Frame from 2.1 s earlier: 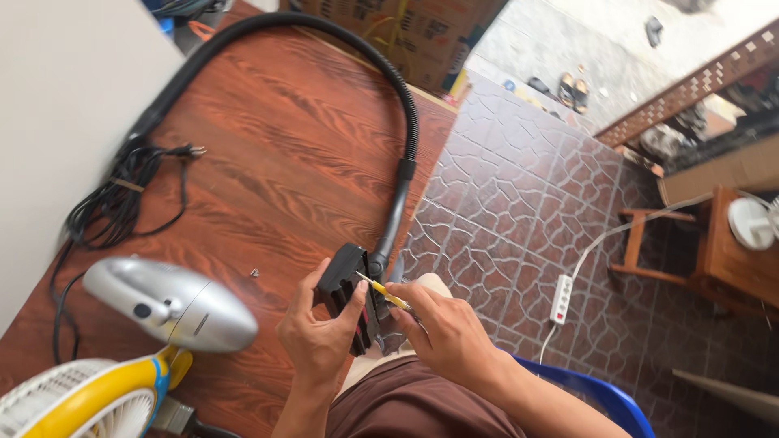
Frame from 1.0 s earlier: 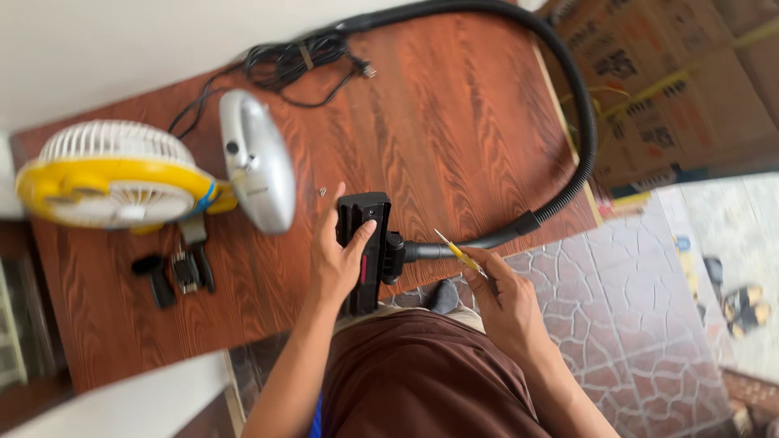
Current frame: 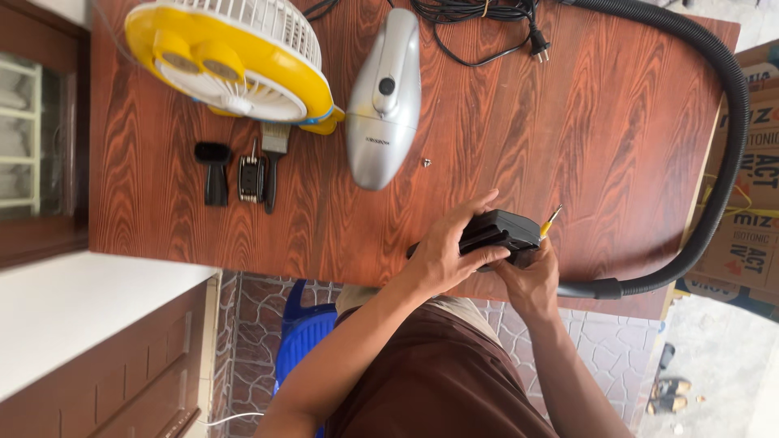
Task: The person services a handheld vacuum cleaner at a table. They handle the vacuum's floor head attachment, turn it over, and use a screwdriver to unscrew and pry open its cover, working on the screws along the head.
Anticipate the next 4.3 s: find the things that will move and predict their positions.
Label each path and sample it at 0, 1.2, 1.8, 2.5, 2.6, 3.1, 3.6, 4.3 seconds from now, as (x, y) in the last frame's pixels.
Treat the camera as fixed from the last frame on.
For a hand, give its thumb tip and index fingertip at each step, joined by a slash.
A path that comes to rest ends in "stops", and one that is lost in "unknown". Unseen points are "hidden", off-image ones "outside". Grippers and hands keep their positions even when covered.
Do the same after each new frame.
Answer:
black vacuum floor head with hose: (493, 240) (441, 227) (451, 223) (463, 215) (464, 217) (466, 232) (447, 248) (463, 264)
yellow-handled screwdriver: (547, 226) (499, 228) (515, 202) (528, 180) (531, 180) (537, 203) (523, 243) (518, 274)
left hand: (505, 255)/(491, 193) (431, 243)/(421, 216) (433, 273)/(426, 213) (447, 273)/(433, 209) (453, 273)/(436, 209) (459, 250)/(443, 221) (475, 218)/(453, 186) (482, 248)/(463, 210)
right hand: (489, 254)/(504, 230) (472, 245)/(495, 243) (477, 223)/(496, 217) (477, 205)/(509, 197) (479, 204)/(511, 198) (482, 231)/(517, 220) (512, 259)/(511, 259) (519, 304)/(523, 263)

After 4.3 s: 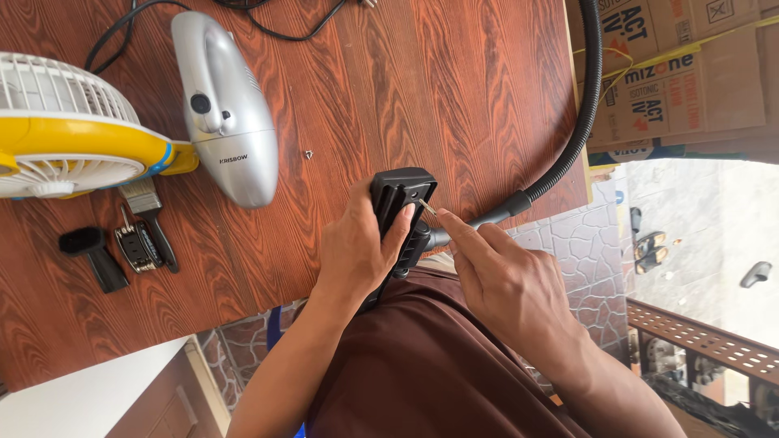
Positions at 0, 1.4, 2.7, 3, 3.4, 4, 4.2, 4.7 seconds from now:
black vacuum floor head with hose: (399, 231) (402, 229) (409, 223) (411, 222) (416, 219) (409, 216) (406, 215) (402, 212)
yellow-handled screwdriver: (443, 221) (447, 219) (466, 230) (465, 225) (472, 225) (454, 216) (451, 213) (447, 208)
left hand: (409, 209)/(378, 180) (426, 213)/(394, 194) (430, 211)/(394, 198) (434, 208)/(400, 196) (441, 209)/(405, 198) (433, 210)/(402, 197) (431, 209)/(397, 198) (425, 206)/(391, 196)
right hand: (455, 249)/(442, 209) (457, 244)/(442, 212) (487, 252)/(454, 210) (486, 245)/(457, 207) (490, 247)/(464, 206) (481, 246)/(456, 207) (469, 241)/(453, 205) (461, 227)/(446, 201)

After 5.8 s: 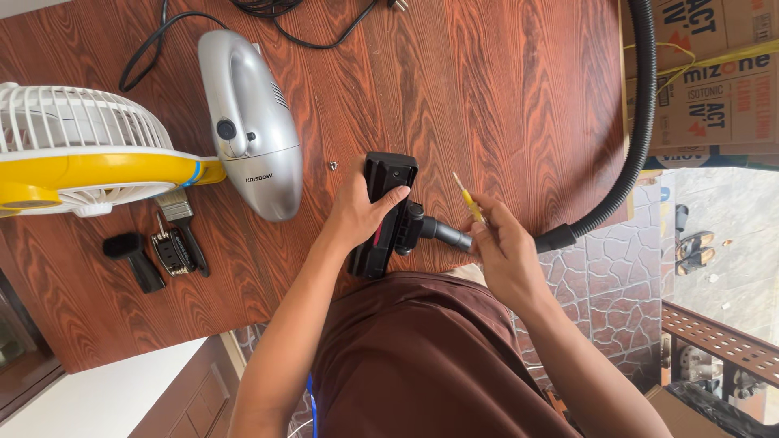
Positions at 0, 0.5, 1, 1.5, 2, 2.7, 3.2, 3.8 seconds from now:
yellow-handled screwdriver: (471, 204) (459, 194) (439, 206) (436, 212) (433, 207) (434, 207) (423, 214) (435, 210)
small silver screw: (332, 165) (332, 165) (332, 165) (332, 167) hidden hidden hidden (400, 251)
left hand: (405, 189)/(382, 167) (395, 193)/(367, 161) (346, 171)/(334, 161) (343, 168)/(335, 169) (336, 183)/(334, 191) (342, 174)/(337, 182) (389, 232)/(383, 221) (411, 227)/(411, 224)
right hand: (475, 224)/(471, 196) (459, 208)/(460, 188) (439, 220)/(443, 199) (435, 223)/(438, 205) (433, 217)/(434, 199) (434, 217)/(435, 199) (416, 229)/(416, 223) (422, 226)/(418, 227)

